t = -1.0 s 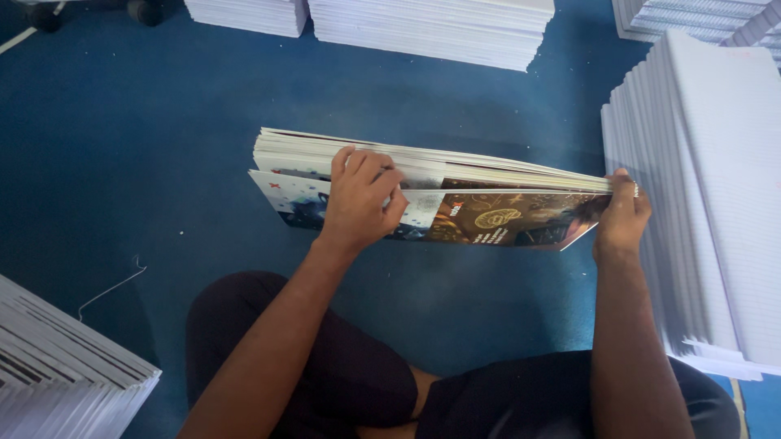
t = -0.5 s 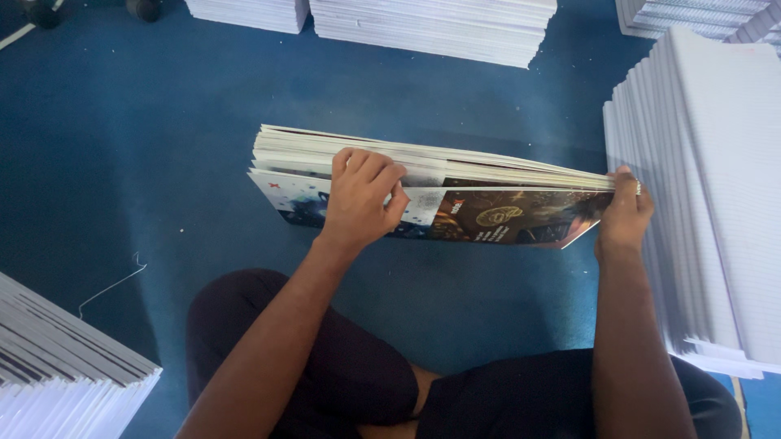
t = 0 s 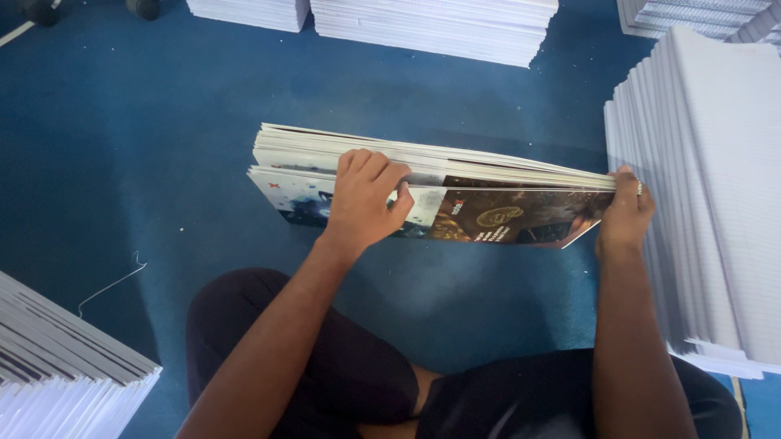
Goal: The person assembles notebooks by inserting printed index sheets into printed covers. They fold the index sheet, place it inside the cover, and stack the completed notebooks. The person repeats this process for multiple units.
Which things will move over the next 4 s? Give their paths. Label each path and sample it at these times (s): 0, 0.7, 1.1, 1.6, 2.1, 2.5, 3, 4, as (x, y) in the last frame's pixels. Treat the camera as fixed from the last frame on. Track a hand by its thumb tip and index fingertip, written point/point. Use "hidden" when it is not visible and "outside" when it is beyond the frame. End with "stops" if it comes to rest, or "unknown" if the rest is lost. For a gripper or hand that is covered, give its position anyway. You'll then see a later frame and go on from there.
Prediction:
bundle of notebooks with printed covers: (439, 198) (438, 195) (437, 200) (439, 203) (441, 200) (437, 198) (439, 199) (366, 106)
left hand: (405, 184)/(406, 173) (420, 193)/(408, 166) (417, 190)/(408, 159) (419, 190)/(411, 162) (417, 189)/(408, 162) (415, 189)/(407, 162) (369, 161)/(345, 131) (312, 133)/(315, 125)
right hand: (626, 172)/(609, 178) (626, 170)/(611, 179) (621, 169)/(639, 171) (439, 200)/(458, 157) (460, 201)/(464, 168) (457, 201)/(458, 182) (461, 203)/(465, 183) (402, 122)/(408, 99)

